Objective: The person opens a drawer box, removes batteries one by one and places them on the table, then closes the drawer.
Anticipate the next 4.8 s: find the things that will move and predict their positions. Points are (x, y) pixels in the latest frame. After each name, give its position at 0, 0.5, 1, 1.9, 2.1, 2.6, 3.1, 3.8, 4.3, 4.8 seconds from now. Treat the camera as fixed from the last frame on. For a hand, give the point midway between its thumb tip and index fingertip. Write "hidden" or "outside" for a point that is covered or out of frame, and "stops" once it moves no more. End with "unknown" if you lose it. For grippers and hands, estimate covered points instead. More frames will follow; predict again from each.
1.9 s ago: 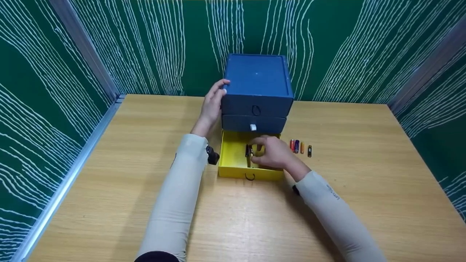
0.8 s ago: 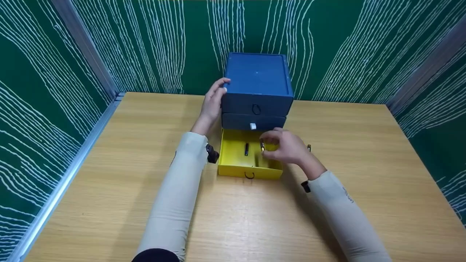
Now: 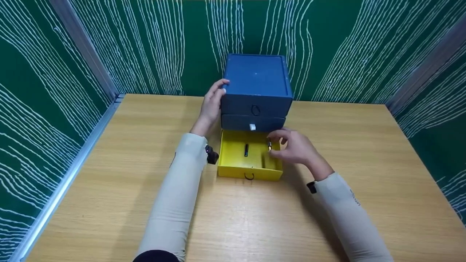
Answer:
black and gold battery: (269, 146) (276, 143) (281, 142) (286, 141) (286, 141) (287, 142) (286, 144) stops
right hand: (278, 145) (284, 143) (289, 142) (294, 141) (293, 141) (295, 143) stops

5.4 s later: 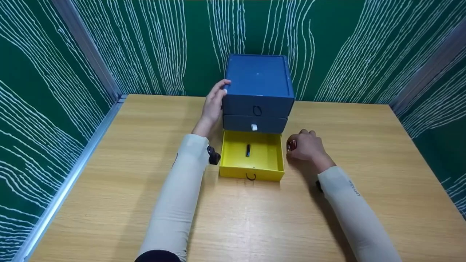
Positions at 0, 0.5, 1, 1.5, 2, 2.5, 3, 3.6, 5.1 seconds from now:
right hand: (297, 147) (297, 147) (297, 142) (299, 139) (301, 137) (298, 137) (296, 139) (291, 142) (266, 146)

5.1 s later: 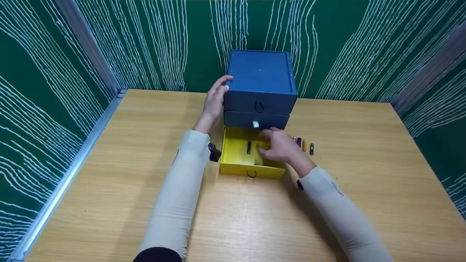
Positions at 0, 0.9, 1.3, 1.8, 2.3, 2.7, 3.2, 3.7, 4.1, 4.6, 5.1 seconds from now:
dark blue-black battery: (249, 148) (249, 148) (249, 148) (249, 147) (248, 146) (249, 146) (248, 147) (250, 147) (253, 146) (260, 144) (268, 142)
right hand: (267, 143) (258, 146) (258, 147) (258, 147) (258, 147) (257, 146) (256, 148) (259, 147) (262, 147) (269, 144) (276, 143)

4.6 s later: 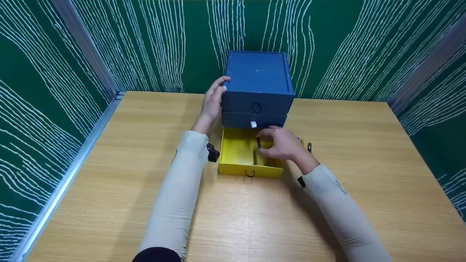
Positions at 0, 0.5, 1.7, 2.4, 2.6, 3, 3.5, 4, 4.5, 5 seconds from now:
dark blue-black battery: (258, 143) (266, 142) (279, 140) (284, 141) stops
right hand: (267, 144) (275, 143) (288, 140) (292, 142) stops

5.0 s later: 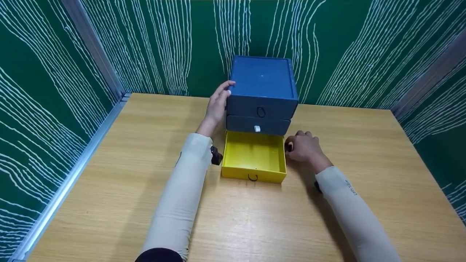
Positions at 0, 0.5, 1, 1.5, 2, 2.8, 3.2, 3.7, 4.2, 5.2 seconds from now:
right hand: (296, 147) (295, 146) (298, 142) (299, 145) (294, 151) (275, 173) (269, 180) (263, 182) (261, 183) (261, 176)

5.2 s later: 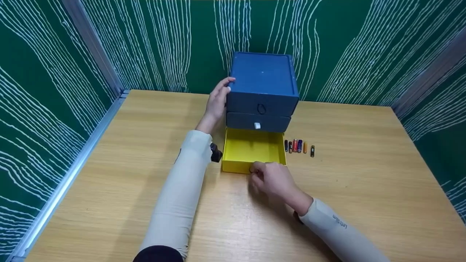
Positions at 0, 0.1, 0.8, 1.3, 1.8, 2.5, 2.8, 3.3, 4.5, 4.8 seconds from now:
yellow drawer: (253, 153) (254, 152) (254, 147) (253, 143) (253, 139) (252, 136) stops
right hand: (261, 173) (261, 172) (262, 163) (261, 155) (262, 148) (262, 141) stops

